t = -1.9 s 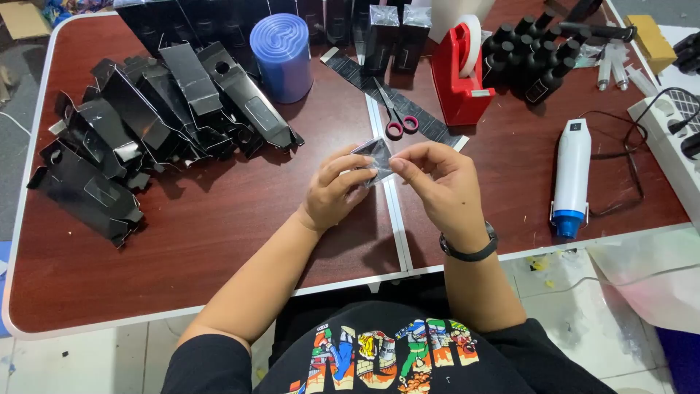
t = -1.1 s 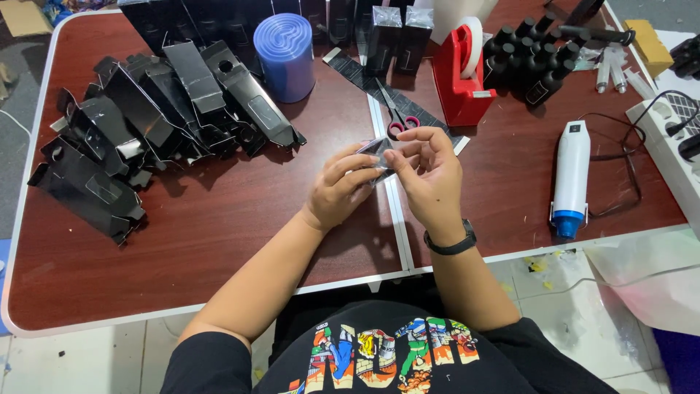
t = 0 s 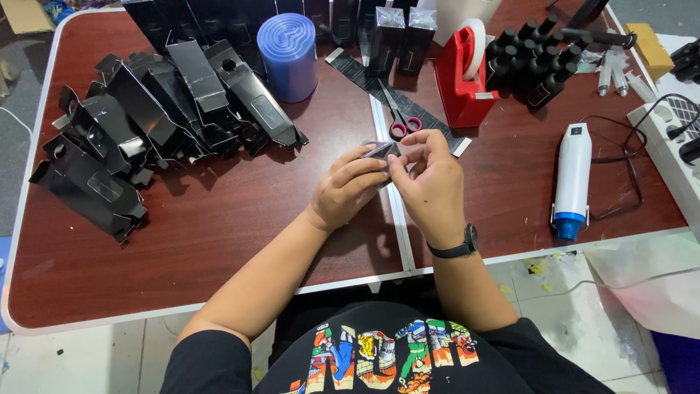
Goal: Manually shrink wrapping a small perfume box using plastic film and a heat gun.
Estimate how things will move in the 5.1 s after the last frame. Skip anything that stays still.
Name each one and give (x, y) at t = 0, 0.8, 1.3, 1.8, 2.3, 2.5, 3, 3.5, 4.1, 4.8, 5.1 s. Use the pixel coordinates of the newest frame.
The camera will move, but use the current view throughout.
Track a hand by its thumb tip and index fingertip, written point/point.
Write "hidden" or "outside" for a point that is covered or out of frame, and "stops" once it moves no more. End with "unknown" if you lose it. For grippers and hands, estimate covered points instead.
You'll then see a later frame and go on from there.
black perfume box in clear film: (380, 161) (379, 162) (380, 163) (380, 163) (384, 167) (377, 158) (383, 101) (385, 96) (379, 91) stops
left hand: (383, 177)/(391, 175) (380, 176)/(388, 176) (380, 178)/(388, 178) (380, 175)/(385, 175) (382, 185)/(388, 175) (380, 177)/(384, 157) (381, 122)/(390, 103) (376, 122)/(385, 100) stops
right hand: (392, 157)/(405, 143) (393, 158)/(411, 142) (395, 161)/(411, 148) (392, 162)/(403, 153) (399, 173)/(403, 152) (401, 174)/(402, 129) (398, 136)/(421, 59) (397, 127)/(394, 91) (392, 124)/(391, 80) (393, 108)/(387, 72) (393, 114)/(393, 75)

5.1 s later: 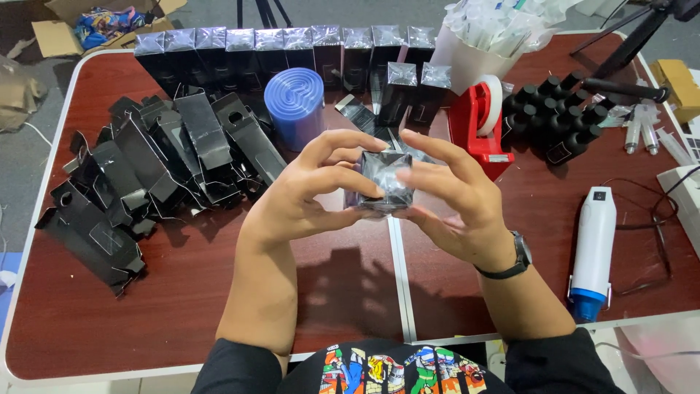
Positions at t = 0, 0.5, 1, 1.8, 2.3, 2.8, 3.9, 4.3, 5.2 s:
black perfume box in clear film: (382, 182) (379, 186) (381, 185) (382, 183) (386, 183) (384, 185) (384, 161) (380, 165) (375, 175)
left hand: (372, 210)/(380, 196) (370, 211)/(375, 204) (371, 209)/(376, 201) (373, 206)/(384, 202) (376, 207)/(386, 203) (371, 208)/(379, 206) (374, 199)/(378, 160) (392, 190)/(393, 141) (360, 153)/(372, 124)
right hand: (395, 207)/(395, 174) (393, 204)/(384, 202) (392, 201)/(388, 168) (402, 203)/(396, 172) (400, 203)/(393, 199) (397, 204)/(390, 199) (400, 171)/(409, 137) (400, 171)/(406, 140) (392, 184)/(380, 153)

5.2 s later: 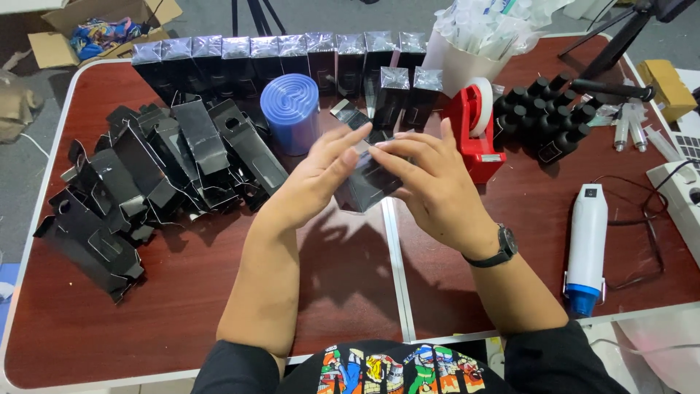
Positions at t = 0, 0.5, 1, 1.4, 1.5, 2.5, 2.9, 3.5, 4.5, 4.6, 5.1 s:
black perfume box in clear film: (370, 175) (384, 167) (380, 173) (371, 178) (366, 176) (396, 194) (392, 202) (378, 216) (351, 215) stops
left hand: (355, 154)/(366, 127) (379, 215)/(370, 128) (295, 151)/(334, 143) (348, 187)/(324, 135) (339, 181)/(320, 135) (348, 197)/(386, 201) (360, 195)/(398, 203) (347, 202)/(388, 230) (341, 203)/(345, 214) (343, 211)/(352, 204) (345, 211)/(354, 207)
right hand: (387, 184)/(374, 154) (403, 162)/(418, 114) (417, 170)/(421, 134) (397, 220)/(418, 197) (395, 224)/(416, 196) (455, 205)/(437, 141) (433, 175)/(405, 139) (429, 174)/(395, 155) (436, 217)/(463, 175) (540, 196)/(589, 170) (560, 231)/(587, 235)

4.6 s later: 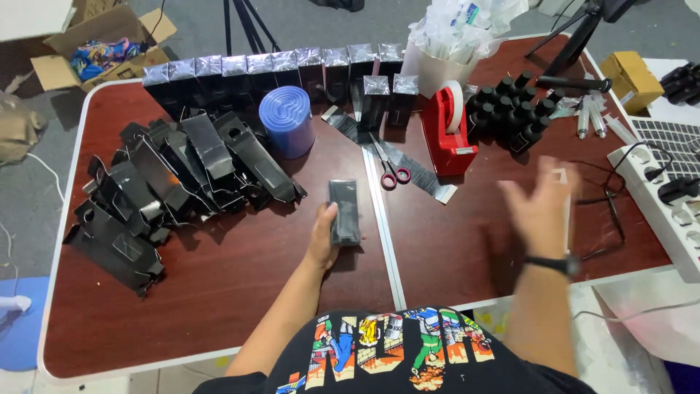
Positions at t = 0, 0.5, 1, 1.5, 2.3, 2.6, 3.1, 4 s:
black perfume box in clear film: (345, 212) (346, 213) (343, 211) (332, 215) (296, 218) (304, 218) (305, 216) (309, 223)
white heat gun with blue nozzle: (558, 213) (542, 222) (537, 212) (541, 215) (500, 229) (495, 233) (494, 224) (471, 207)
left hand: (336, 206)/(344, 200) (338, 206)/(346, 202) (333, 205)/(344, 201) (322, 209)/(337, 202) (284, 214)/(300, 193) (288, 213)/(306, 198) (287, 210)/(300, 196) (298, 221)/(289, 189)
right hand: (503, 183)/(543, 159) (527, 213)/(552, 215) (535, 198)/(552, 203) (598, 185)/(558, 179) (562, 197)/(527, 191) (552, 197)/(519, 195) (533, 190)/(508, 195) (484, 195)/(494, 189)

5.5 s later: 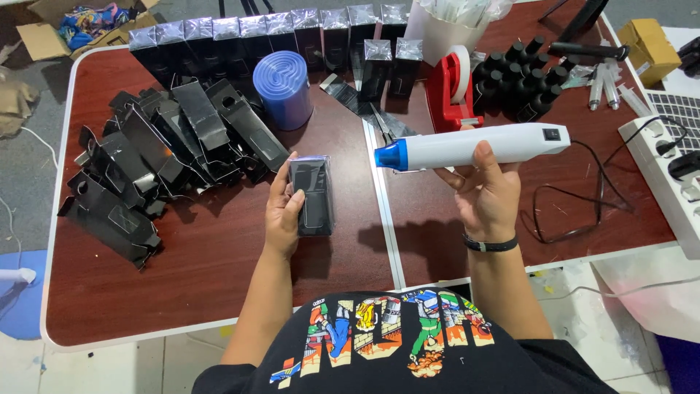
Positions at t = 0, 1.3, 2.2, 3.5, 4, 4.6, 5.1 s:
black perfume box in clear film: (312, 196) (308, 194) (308, 187) (303, 168) stops
white heat gun with blue nozzle: (472, 147) (477, 152) (473, 154) (464, 176) (470, 164) (468, 142) (463, 163)
left hand: (300, 193)/(290, 156) (296, 190)/(286, 154) (295, 182)/(284, 146) (289, 169)/(277, 132) (289, 172)/(279, 137) (295, 173)/(284, 137) (289, 169)/(279, 135)
right hand: (484, 142)/(496, 135) (476, 151)/(500, 143) (469, 157)/(497, 139) (464, 180)/(481, 156) (471, 165)/(492, 148) (466, 142)/(490, 125) (464, 162)/(487, 148)

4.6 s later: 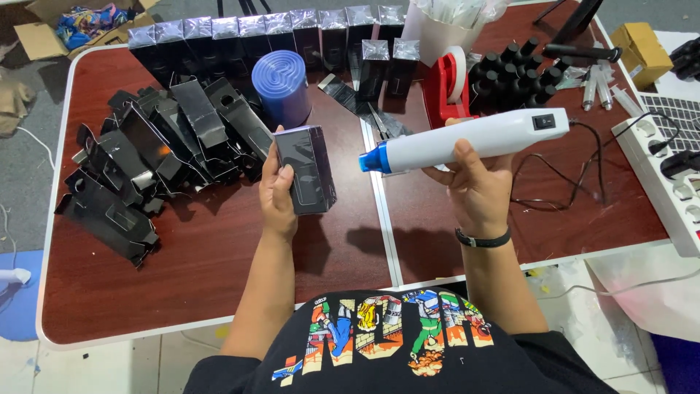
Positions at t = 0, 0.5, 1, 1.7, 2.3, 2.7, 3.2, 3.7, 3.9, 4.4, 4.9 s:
black perfume box in clear film: (305, 170) (301, 167) (304, 169) (302, 167) (310, 174) (305, 170) (284, 172) (299, 181) (294, 186) (302, 189) (304, 189)
white heat gun with blue nozzle: (465, 140) (460, 161) (452, 164) (472, 164) (480, 105) (476, 137) (499, 167) (505, 159) (491, 158) (474, 141) (471, 129)
left hand: (293, 171)/(283, 135) (288, 167)/(278, 134) (293, 167)/(278, 132) (289, 166)/(276, 132) (298, 172)/(289, 138) (295, 168)/(285, 136) (270, 169)/(278, 145) (283, 168)/(282, 146) (279, 168)/(280, 150) (287, 168)/(291, 155) (291, 167)/(293, 159)
right hand: (462, 140)/(486, 123) (461, 160)/(483, 146) (456, 162)/(476, 144) (464, 169)/(489, 148) (477, 105)/(512, 86) (470, 143)/(500, 115) (487, 172)/(522, 152) (499, 161)/(532, 148) (491, 154)/(516, 142) (477, 133)/(497, 122) (474, 122)/(495, 113)

